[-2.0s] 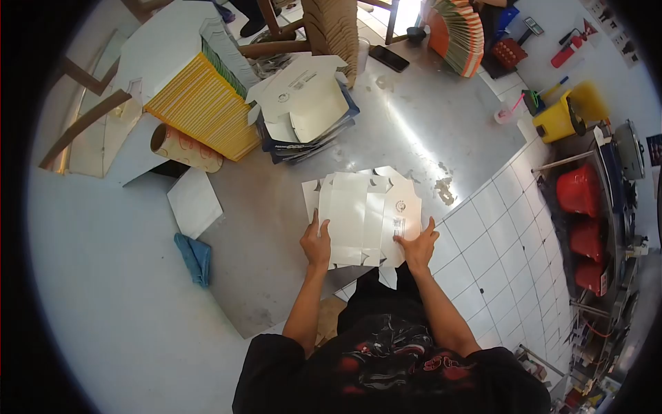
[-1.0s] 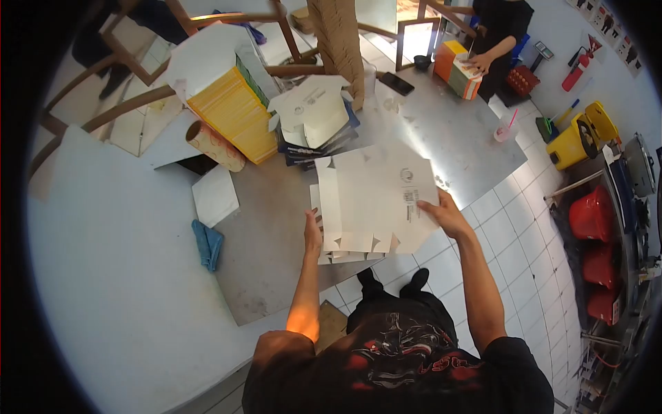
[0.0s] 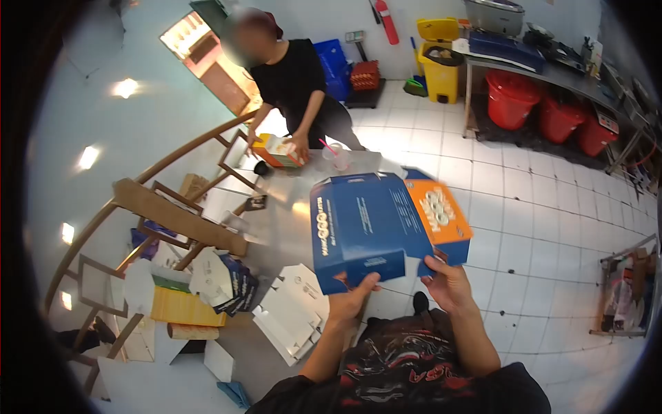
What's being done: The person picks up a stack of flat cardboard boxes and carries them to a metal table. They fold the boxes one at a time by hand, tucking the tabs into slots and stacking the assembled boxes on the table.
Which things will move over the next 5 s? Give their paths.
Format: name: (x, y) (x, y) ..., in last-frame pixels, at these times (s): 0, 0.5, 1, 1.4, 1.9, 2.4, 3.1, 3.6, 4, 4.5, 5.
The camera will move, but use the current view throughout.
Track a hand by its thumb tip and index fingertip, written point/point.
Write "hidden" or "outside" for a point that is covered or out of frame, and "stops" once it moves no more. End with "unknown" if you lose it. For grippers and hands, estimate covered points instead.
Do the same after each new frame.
blue and orange cardboard box: (383, 226) (354, 253) (324, 272) (299, 278) (331, 283) (334, 297) (340, 288) (320, 284) (324, 279) (346, 246) (337, 251)
left hand: (369, 273)/(356, 256) (348, 287)/(340, 275) (341, 297)/(330, 286) (320, 285)/(310, 276) (343, 313)/(347, 300) (343, 323)/(335, 299) (341, 310)/(342, 293) (306, 288)/(293, 276) (289, 274)/(297, 267) (337, 304)/(366, 284) (318, 285)/(317, 267)
right hand: (431, 255)/(432, 241) (377, 285)/(384, 273) (346, 291)/(356, 287) (329, 319)/(328, 310) (348, 308)/(349, 294) (360, 289)/(366, 286) (351, 294)/(354, 286) (354, 324)/(352, 268) (336, 311)/(337, 302) (382, 252)/(378, 246) (347, 284)/(349, 271)

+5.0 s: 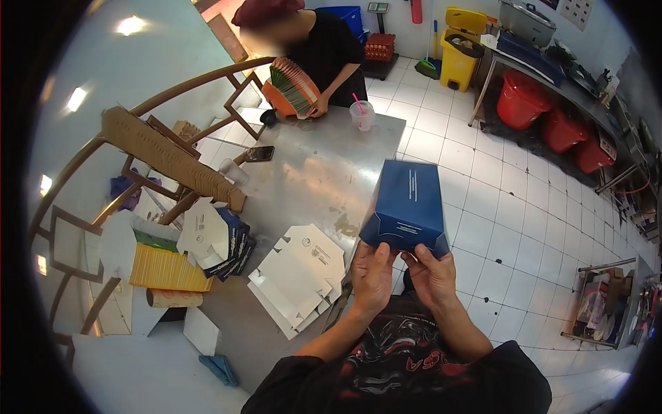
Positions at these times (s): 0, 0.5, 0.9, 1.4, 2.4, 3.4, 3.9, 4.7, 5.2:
blue and orange cardboard box: (408, 207) (388, 224) (374, 224) (376, 249) (388, 242) (401, 246) (380, 243) (274, 278) (203, 243)
left hand: (379, 245)/(378, 224) (378, 242)/(380, 232) (364, 253)/(351, 237) (380, 268)/(370, 253) (391, 268)/(393, 258) (389, 280)/(400, 265) (394, 288)/(383, 265) (240, 288)/(242, 290) (189, 263)/(194, 273)
right hand: (419, 244)/(418, 230) (429, 237)/(420, 234) (403, 252)/(419, 256) (399, 260)/(404, 267) (416, 251)/(407, 232) (409, 262)/(409, 252) (387, 256)/(400, 235) (302, 282)/(316, 240) (317, 301)/(326, 282)

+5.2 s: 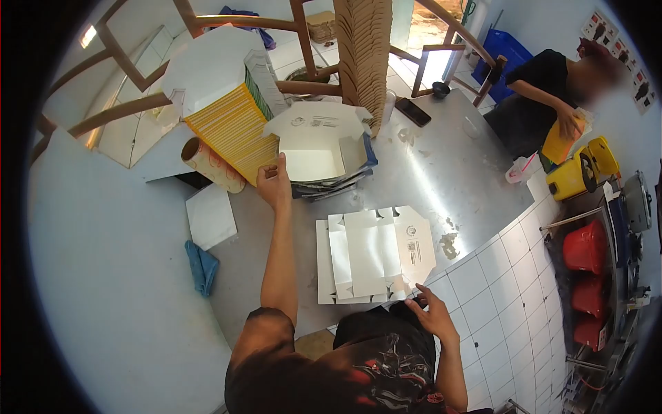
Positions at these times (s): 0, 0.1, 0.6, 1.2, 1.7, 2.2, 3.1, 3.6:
blue and orange cardboard box: (316, 148) (315, 144) (324, 140) stops
blue and orange cardboard box: (379, 252) (379, 252) (379, 252) (384, 253) (406, 256) (476, 272) (487, 297) (499, 346)
left hand: (282, 155)/(276, 170) (282, 153)/(277, 168) (287, 152)/(280, 165) (372, 241)/(370, 213) (375, 240)/(376, 238) (435, 333)/(433, 333) (462, 328)/(463, 314) (490, 360)/(487, 348)
right hand: (407, 302)/(418, 287) (406, 301)/(418, 287) (400, 299)/(412, 283) (404, 305)/(418, 284) (425, 307)/(436, 288) (470, 298)/(469, 293) (498, 340)/(499, 334) (494, 359)/(497, 361)

